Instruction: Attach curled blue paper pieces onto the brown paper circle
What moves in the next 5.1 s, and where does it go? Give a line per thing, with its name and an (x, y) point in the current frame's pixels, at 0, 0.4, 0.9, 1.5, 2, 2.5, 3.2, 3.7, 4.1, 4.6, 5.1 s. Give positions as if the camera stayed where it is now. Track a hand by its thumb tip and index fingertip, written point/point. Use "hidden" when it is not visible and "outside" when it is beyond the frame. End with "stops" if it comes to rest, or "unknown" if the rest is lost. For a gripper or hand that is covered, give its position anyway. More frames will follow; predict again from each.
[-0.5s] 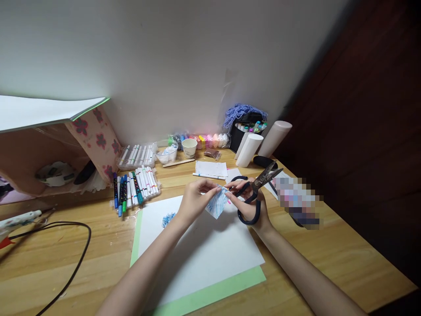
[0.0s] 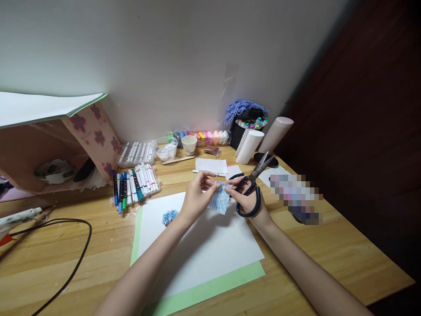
black-handled scissors: (251, 183) (249, 183) (212, 220) (210, 219) (210, 219) (210, 219) (211, 219) (210, 218) (211, 216) stops
blue-colored paper strip: (220, 198) (221, 199) (191, 176) (198, 179) (198, 180) (199, 181) (201, 181) (200, 180) (202, 182) stops
left hand: (221, 183)/(216, 177) (221, 184)/(212, 197) (187, 166)/(184, 182) (193, 170)/(190, 186) (193, 170)/(190, 186) (193, 169)/(190, 185) (195, 170)/(191, 186) (194, 170)/(190, 186) (197, 171)/(193, 187) stops
right hand: (225, 187)/(236, 184) (225, 187)/(235, 184) (212, 205)/(200, 227) (214, 207)/(203, 229) (213, 210)/(201, 228) (212, 214)/(203, 230) (221, 213)/(204, 229) (213, 216)/(204, 230) (217, 211)/(204, 227) (216, 209)/(205, 225) (212, 212)/(205, 225)

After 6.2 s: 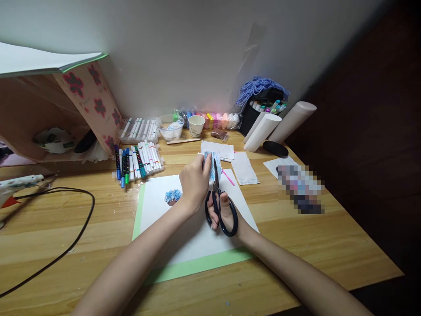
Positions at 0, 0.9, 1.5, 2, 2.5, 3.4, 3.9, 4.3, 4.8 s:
black-handled scissors: (218, 195) (218, 192) (218, 192) (219, 191) (221, 190) (233, 181) (239, 176) (242, 176) (249, 169)
blue-colored paper strip: (212, 167) (214, 170) (213, 172) (214, 172) (215, 171) (216, 172) (210, 168) (219, 174) (223, 171)
left hand: (209, 156)/(205, 171) (212, 159)/(208, 171) (212, 159)/(208, 173) (214, 159)/(207, 174) (214, 159)/(209, 174) (216, 160)/(210, 176) (212, 154)/(203, 170) (224, 164)/(217, 177) (225, 170)/(219, 176)
right hand: (222, 192)/(209, 204) (225, 185)/(209, 200) stops

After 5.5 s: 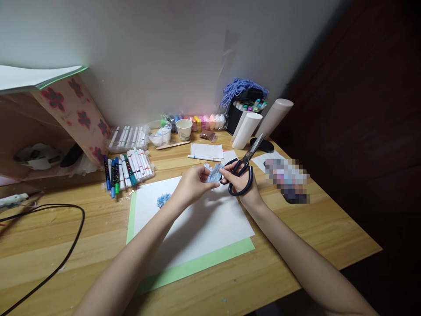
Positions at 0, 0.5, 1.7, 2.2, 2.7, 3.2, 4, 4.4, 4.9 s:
black-handled scissors: (242, 165) (245, 163) (249, 165) (247, 164) (244, 165) (244, 165) (235, 170) (228, 174) (238, 166)
blue-colored paper strip: (214, 174) (217, 171) (220, 169) (218, 172) (215, 176) (214, 178) (209, 166) (206, 168) (208, 170)
left hand: (220, 184)/(211, 180) (219, 181)/(212, 171) (220, 179)/(217, 168) (221, 173)/(218, 167) (220, 172)/(215, 173) (221, 174)/(215, 174) (213, 161)/(209, 166) (211, 163)/(206, 167) (202, 167)/(200, 169)
right hand: (218, 169)/(226, 169) (221, 166)/(228, 168) (227, 164)/(233, 165) (223, 166)/(228, 168) (220, 168)/(225, 170) (220, 168)/(225, 169) (213, 175)/(221, 174) (208, 180)/(218, 178) (216, 171)/(223, 171)

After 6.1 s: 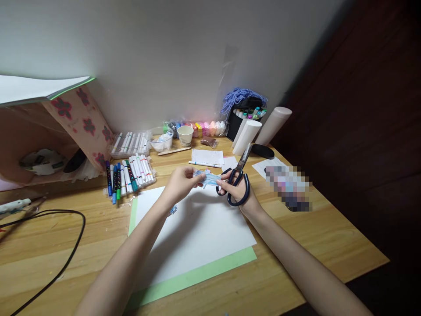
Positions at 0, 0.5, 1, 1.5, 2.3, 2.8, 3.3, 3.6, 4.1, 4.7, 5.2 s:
black-handled scissors: (237, 174) (233, 177) (229, 181) (210, 199) stops
blue-colored paper strip: (209, 178) (206, 177) (205, 171) (190, 164) (192, 166) (190, 166) (196, 171) (197, 172) (197, 172) (196, 172) (196, 178)
left hand: (208, 175)/(203, 181) (213, 171)/(207, 176) (214, 173)/(205, 177) (197, 165)/(190, 170) (199, 167)/(192, 171) (197, 167)/(190, 170) (206, 176)/(195, 179) (206, 176)/(195, 178) (206, 176)/(195, 179) (203, 172)/(194, 177) (204, 173)/(192, 178)
right hand: (217, 180)/(223, 178) (212, 185)/(220, 182) (214, 181)/(217, 185) (220, 195)/(203, 210) (220, 204)/(209, 211) (215, 207)/(208, 212) (220, 205)/(206, 212) (220, 207)/(207, 210) (222, 206)/(207, 212) (211, 212)/(210, 211) (220, 208)/(205, 213)

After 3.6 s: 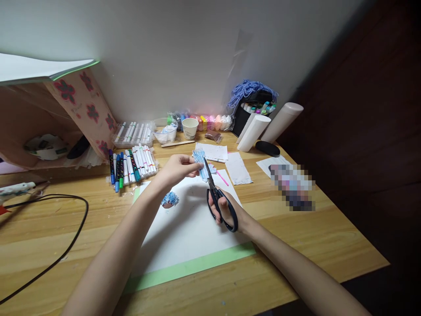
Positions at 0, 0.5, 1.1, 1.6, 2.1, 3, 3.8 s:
black-handled scissors: (215, 192) (214, 193) (214, 192) (213, 194) (213, 195) (209, 198) (206, 208)
blue-colored paper strip: (201, 164) (201, 164) (200, 164) (200, 170) (202, 173) (199, 180) (189, 167)
left hand: (211, 169)/(199, 171) (211, 169)/(199, 171) (208, 165)/(197, 169) (209, 165)/(196, 170) (210, 169)/(200, 173) (209, 168)/(200, 172) (198, 156)/(184, 162)
right hand: (224, 200)/(209, 203) (226, 199)/(208, 205) (214, 205)/(212, 204) (223, 201)/(206, 206) (219, 202)/(205, 205) (213, 205)/(202, 206) (216, 183)/(201, 226)

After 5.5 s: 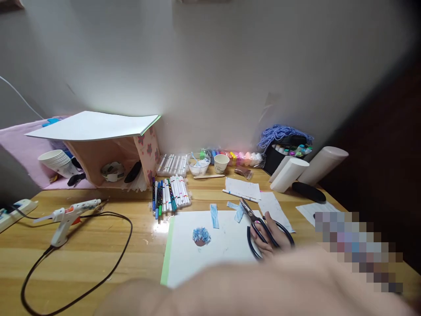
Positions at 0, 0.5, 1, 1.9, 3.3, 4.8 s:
black-handled scissors: (258, 225) (257, 227) (267, 227) (252, 229) (272, 221) (239, 237)
blue-colored paper strip: (214, 216) (214, 216) (214, 216) (216, 220) (235, 219) (220, 205)
right hand: (261, 212)/(253, 237) (263, 213)/(252, 237) (266, 213)/(253, 237) (262, 215)/(246, 241) (249, 223)/(257, 221) (248, 234)/(228, 249)

